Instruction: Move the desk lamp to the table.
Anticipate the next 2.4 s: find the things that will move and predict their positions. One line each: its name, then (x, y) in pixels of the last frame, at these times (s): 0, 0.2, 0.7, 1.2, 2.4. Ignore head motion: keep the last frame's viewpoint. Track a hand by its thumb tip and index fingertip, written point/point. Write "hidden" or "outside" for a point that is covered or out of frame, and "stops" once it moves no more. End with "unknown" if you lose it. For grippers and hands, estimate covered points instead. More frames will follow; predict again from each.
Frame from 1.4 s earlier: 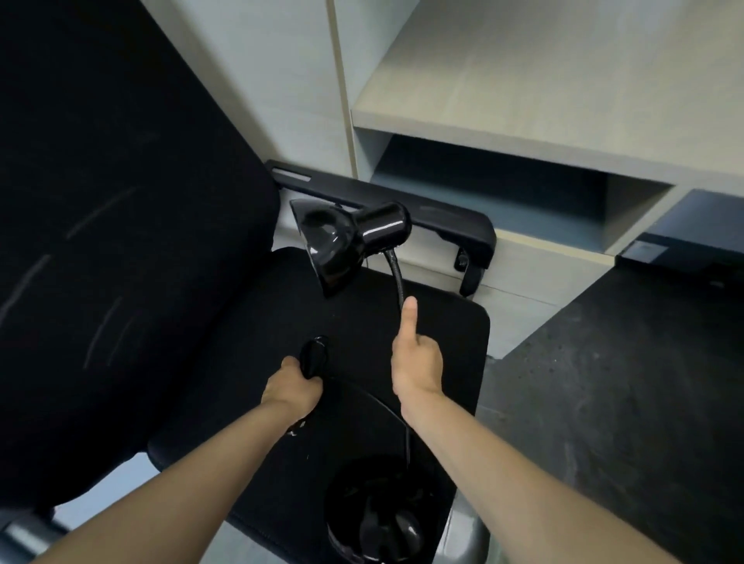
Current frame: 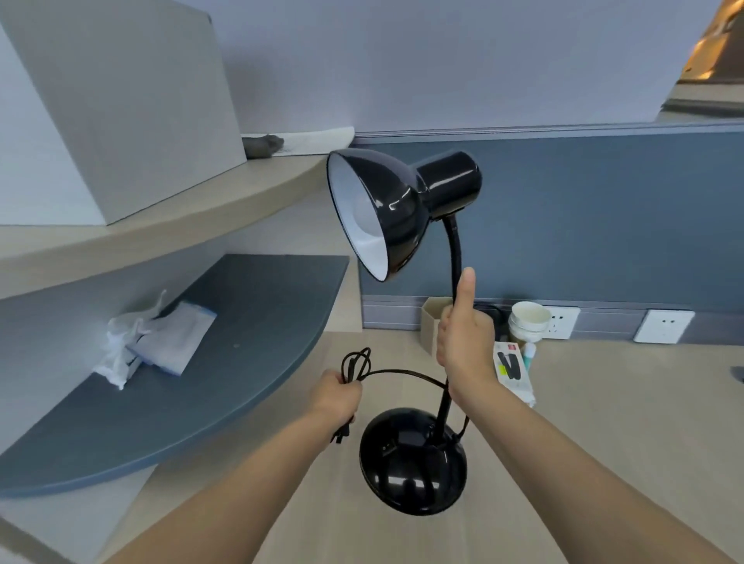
black desk lamp with cord: (456, 270) (450, 261) (427, 267) (414, 268) (411, 276)
left hand: (351, 385)/(354, 387) (361, 363)/(360, 366) (360, 359)/(354, 353) (349, 363)/(348, 357) (359, 358)/(354, 361)
right hand: (464, 269)/(458, 335) (456, 257)/(446, 313) (432, 262)/(427, 300) (418, 263)/(407, 304) (415, 276)/(404, 308)

